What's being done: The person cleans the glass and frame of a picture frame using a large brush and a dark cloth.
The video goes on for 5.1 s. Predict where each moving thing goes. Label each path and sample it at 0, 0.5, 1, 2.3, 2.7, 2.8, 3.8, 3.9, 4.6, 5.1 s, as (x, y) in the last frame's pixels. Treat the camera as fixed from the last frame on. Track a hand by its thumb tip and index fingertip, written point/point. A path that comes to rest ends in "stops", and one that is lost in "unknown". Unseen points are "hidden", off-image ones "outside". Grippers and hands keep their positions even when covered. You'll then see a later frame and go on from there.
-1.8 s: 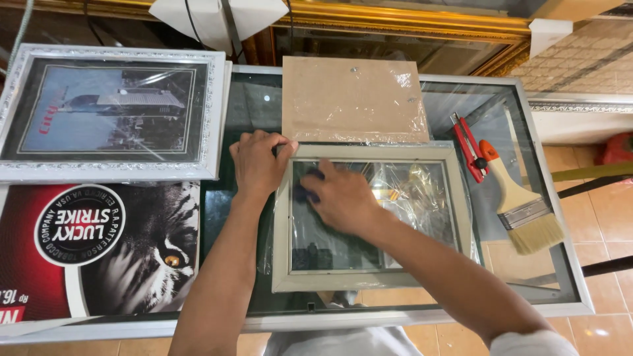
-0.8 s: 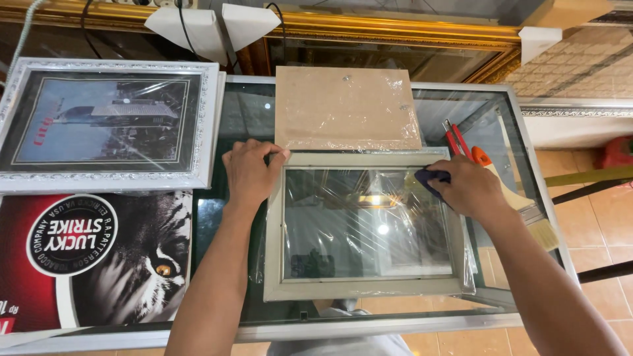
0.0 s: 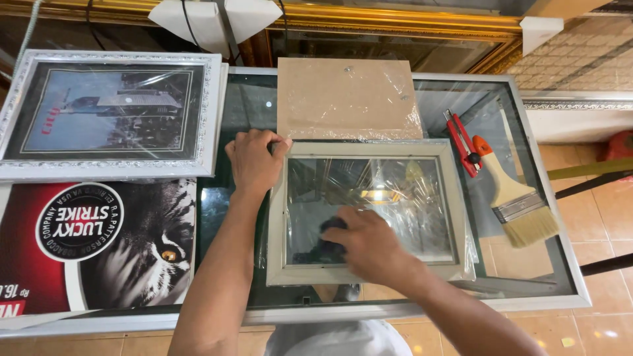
dark navy cloth: (334, 237) (445, 205) (358, 195) (296, 173) (305, 225) (300, 173) (444, 257) (442, 255) (437, 200) (308, 198)
right hand: (348, 254)/(327, 239) (432, 200)/(443, 179) (355, 188)/(366, 169) (304, 185)/(291, 171) (310, 239)/(294, 226) (304, 185)/(292, 170) (452, 273)/(434, 255) (442, 268)/(432, 254) (422, 193)/(427, 179) (299, 190)/(305, 178)

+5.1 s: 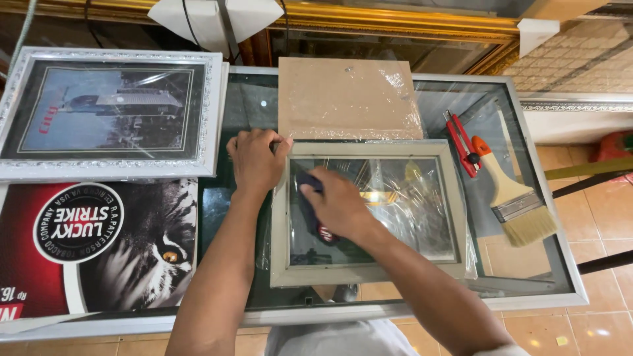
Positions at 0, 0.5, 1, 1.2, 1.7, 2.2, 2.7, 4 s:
dark navy cloth: (314, 196) (333, 173) (426, 166) (433, 168) (382, 242) (447, 200) (361, 189) (370, 178)
left hand: (290, 140)/(281, 143) (292, 141)/(282, 144) (292, 141)/(283, 143) (291, 141)/(281, 143) (292, 140)/(282, 143) (292, 140)/(282, 143) (293, 139)/(282, 143) (303, 140)/(300, 122)
right hand: (305, 188)/(310, 175) (332, 177)/(341, 156) (423, 160)/(425, 150) (429, 166)/(434, 156) (390, 259)/(373, 244) (441, 188)/(450, 177) (357, 175)/(363, 160) (362, 199)/(367, 172)

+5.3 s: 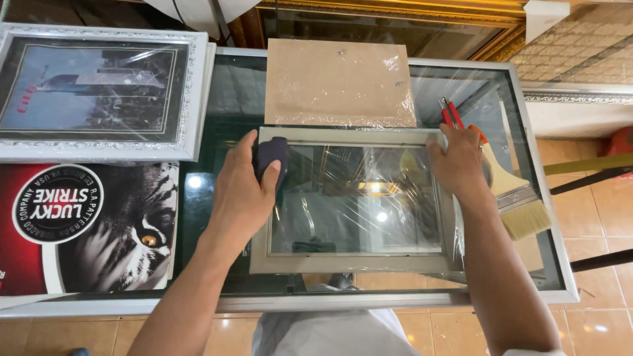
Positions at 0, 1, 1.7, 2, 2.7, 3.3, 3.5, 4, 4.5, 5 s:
dark navy cloth: (272, 161) hidden (430, 241) (414, 199) (403, 228) (425, 172) (374, 172) (304, 158) (391, 165) (280, 151)
left hand: (275, 161)/(256, 128) (421, 165)/(418, 156) (420, 259)/(419, 243) (416, 213)/(413, 200) (377, 190)/(346, 152) (264, 125)/(258, 126) (266, 125)/(257, 129) (273, 129)/(261, 128) stops
right hand: (431, 145)/(443, 126) (434, 146)/(433, 128) (433, 147)/(433, 129) (432, 146)/(440, 122) (437, 222)/(414, 192) (421, 165)/(432, 152) (370, 166)/(378, 154) (303, 175)/(305, 154) (389, 172)/(396, 153) (283, 169)/(272, 147)

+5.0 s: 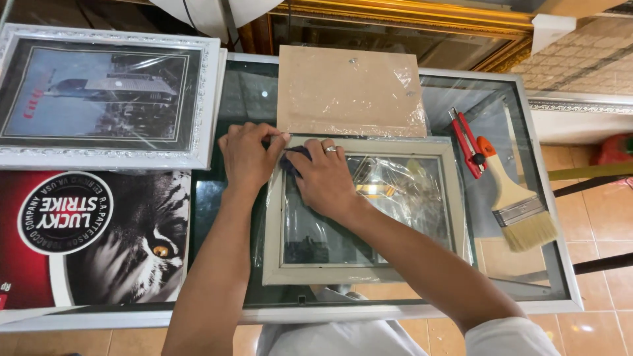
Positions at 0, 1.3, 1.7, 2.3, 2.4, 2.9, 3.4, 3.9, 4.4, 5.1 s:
dark navy cloth: (296, 160) (422, 173) (312, 181) (314, 248) (341, 228) (369, 199) (422, 209) (293, 202) (417, 182) (300, 232)
right hand: (298, 179)/(288, 157) (416, 186)/(422, 164) (317, 194)/(310, 171) (325, 265)/(305, 246) (346, 240)/(336, 219) (367, 205)/(375, 183) (417, 202)/(424, 178) (294, 217)/(300, 194) (412, 173)/(425, 156) (309, 249)/(291, 227)

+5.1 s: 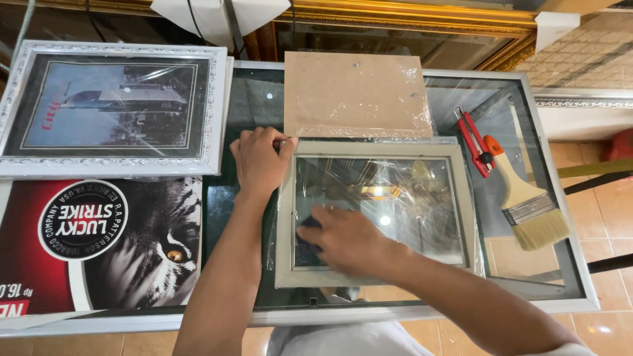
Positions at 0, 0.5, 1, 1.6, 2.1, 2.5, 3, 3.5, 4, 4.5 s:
dark navy cloth: (311, 233) (311, 166) (453, 174) (436, 240) (342, 232) (349, 196) (449, 201) (357, 191) (325, 172) (311, 250)
right hand: (319, 251)/(301, 229) (312, 181)/(310, 163) (447, 166)/(445, 158) (444, 254)/(427, 242) (349, 237)/(340, 219) (346, 211)/(355, 191) (441, 186)/(451, 170) (355, 176)/(357, 156) (317, 180)/(319, 163) (323, 274)/(310, 255)

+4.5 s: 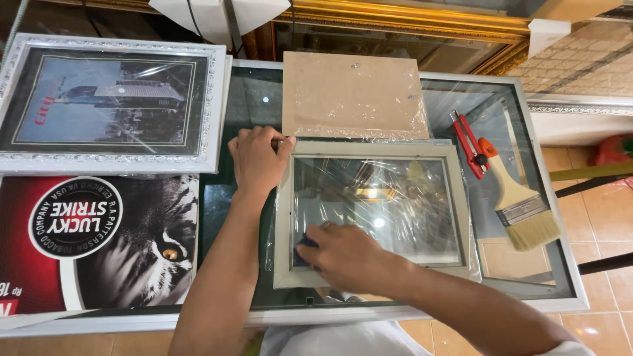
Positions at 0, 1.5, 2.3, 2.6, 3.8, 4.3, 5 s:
dark navy cloth: (308, 248) (363, 212) (370, 207) (371, 212) (306, 154) (308, 165) (403, 168)
left hand: (293, 139)/(282, 143) (350, 200)/(379, 162) (352, 201)/(373, 169) (360, 215)/(370, 162) (312, 162)/(299, 145) (321, 171)/(303, 158) (409, 189)/(405, 166)
right hand: (320, 272)/(306, 253) (380, 203)/(368, 185) (395, 199)/(382, 200) (387, 192)/(371, 179) (448, 148)/(452, 141) stops

